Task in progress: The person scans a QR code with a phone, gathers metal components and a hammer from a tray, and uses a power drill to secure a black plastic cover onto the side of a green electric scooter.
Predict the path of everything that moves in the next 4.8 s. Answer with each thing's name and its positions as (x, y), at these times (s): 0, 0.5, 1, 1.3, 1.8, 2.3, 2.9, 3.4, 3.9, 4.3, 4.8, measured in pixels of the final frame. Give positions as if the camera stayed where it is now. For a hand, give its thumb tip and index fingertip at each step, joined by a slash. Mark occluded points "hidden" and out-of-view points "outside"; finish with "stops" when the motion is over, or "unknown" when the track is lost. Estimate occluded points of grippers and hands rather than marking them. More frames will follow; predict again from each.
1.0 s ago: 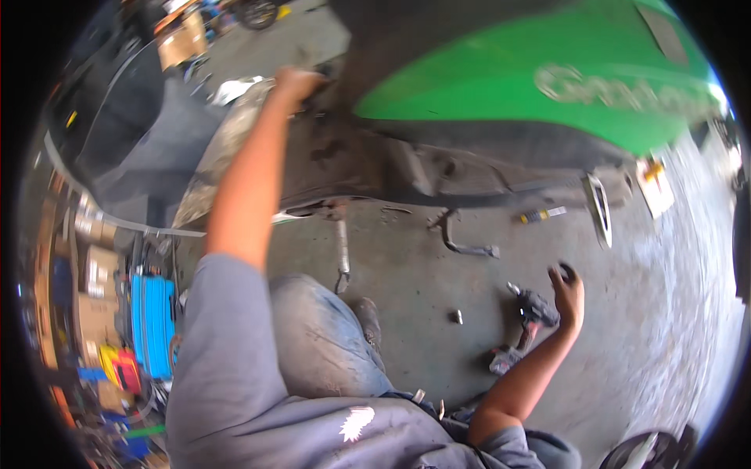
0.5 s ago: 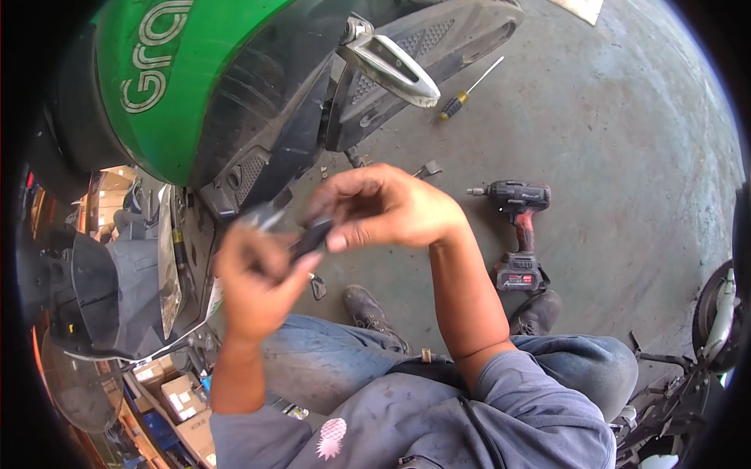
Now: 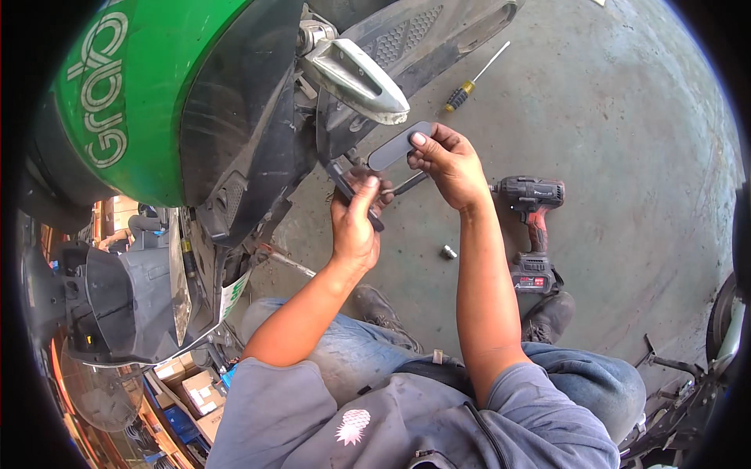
small black oval plastic cover: (399, 145) (362, 152) (377, 123) (387, 104) (373, 117) (377, 108) (383, 106) hidden hidden hidden hidden
silver and black logo cover plate: (353, 196) (319, 184) (305, 152) (295, 142) (298, 137) (302, 133) (308, 141) (473, 84) (505, 45) (497, 42) (481, 28)
left hand: (372, 180)/(366, 174) (355, 168)/(338, 168) (347, 143)/(311, 133) (355, 141)/(317, 136) (352, 133)/(321, 149) (344, 133)/(320, 126) (362, 137)/(327, 134) (484, 116)/(465, 81) (477, 60)/(490, 41) (480, 61)/(486, 41) (463, 55)/outside
right hand: (418, 134)/(413, 138) (387, 136)/(402, 115) (387, 117)/(415, 106) (402, 107)/(404, 95) (397, 98)/(432, 81) (393, 94)/(429, 75) (398, 98)/(426, 81) (490, 75)/(478, 64) (504, 49)/(516, 47) (502, 38)/(507, 35) (480, 24)/(501, 35)

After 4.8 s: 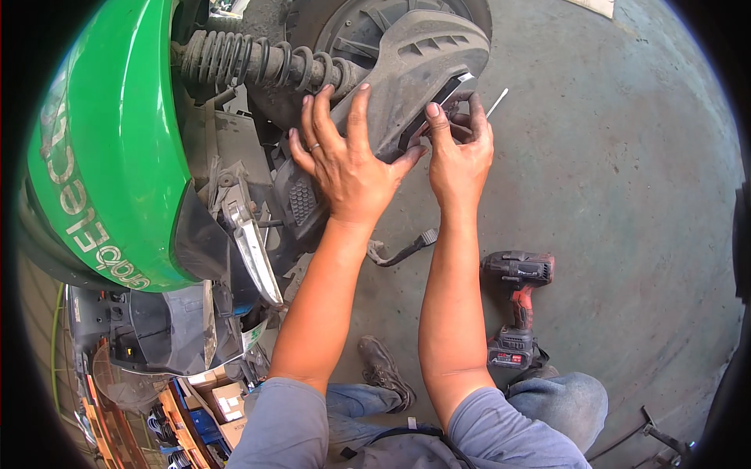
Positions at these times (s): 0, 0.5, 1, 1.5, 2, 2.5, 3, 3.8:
silver and black logo cover plate: (435, 108) (442, 112) (444, 109) (439, 111) (435, 112) (454, 94) (429, 110) (429, 110)
left hand: (415, 148)/(367, 89) (417, 147)/(375, 78) (414, 143)/(377, 81) (413, 143)/(377, 80) (408, 148)/(377, 87) (356, 312)/(368, 287) (318, 252)/(304, 237) (320, 220)/(306, 212)
right hand: (428, 107)/(470, 102) (430, 123)/(462, 104) (446, 112)/(467, 95) (542, 52)/(537, 50) (581, 66)/(577, 62) (505, 110)/(497, 106) (566, 154)/(556, 144) (621, 192)/(609, 178)

